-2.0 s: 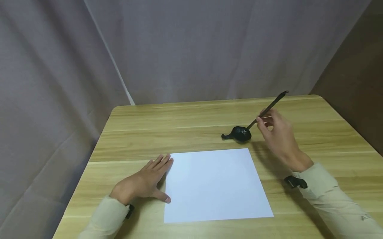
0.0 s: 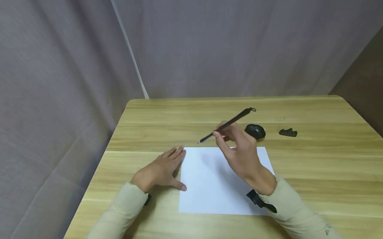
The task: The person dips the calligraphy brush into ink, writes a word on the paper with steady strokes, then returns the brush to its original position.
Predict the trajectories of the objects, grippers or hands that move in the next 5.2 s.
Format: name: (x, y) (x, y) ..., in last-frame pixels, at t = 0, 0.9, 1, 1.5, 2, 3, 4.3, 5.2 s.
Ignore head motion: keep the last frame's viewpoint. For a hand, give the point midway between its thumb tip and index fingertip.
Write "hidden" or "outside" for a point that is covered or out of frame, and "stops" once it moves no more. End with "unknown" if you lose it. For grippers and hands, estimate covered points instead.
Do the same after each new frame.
black calligraphy brush: (224, 125) (212, 137) (212, 138) (211, 139) (210, 141) (206, 147) (206, 151) (213, 144)
right hand: (222, 131) (213, 141) (212, 142) (212, 144) (212, 146) (209, 153) (210, 156) (216, 149)

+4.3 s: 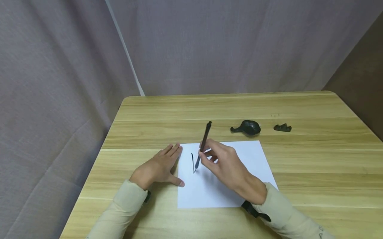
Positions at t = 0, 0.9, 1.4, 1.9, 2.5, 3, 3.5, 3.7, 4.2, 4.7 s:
black calligraphy brush: (202, 147) (209, 140) (208, 138) (208, 139) (211, 142) (212, 146) (211, 146) (211, 144) (211, 135) (215, 130)
right hand: (206, 152) (212, 145) (210, 142) (210, 143) (214, 146) (215, 152) (215, 152) (215, 149) (215, 140) (217, 134)

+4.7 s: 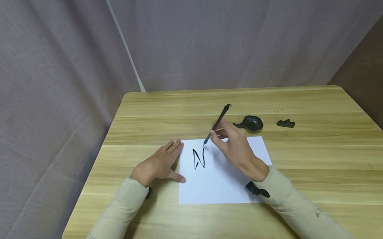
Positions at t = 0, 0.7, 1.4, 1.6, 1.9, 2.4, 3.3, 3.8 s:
black calligraphy brush: (216, 125) (225, 130) (226, 134) (226, 136) (228, 138) (231, 143) (232, 142) (234, 137)
right hand: (218, 130) (226, 134) (227, 139) (228, 140) (229, 143) (233, 149) (233, 149) (236, 142)

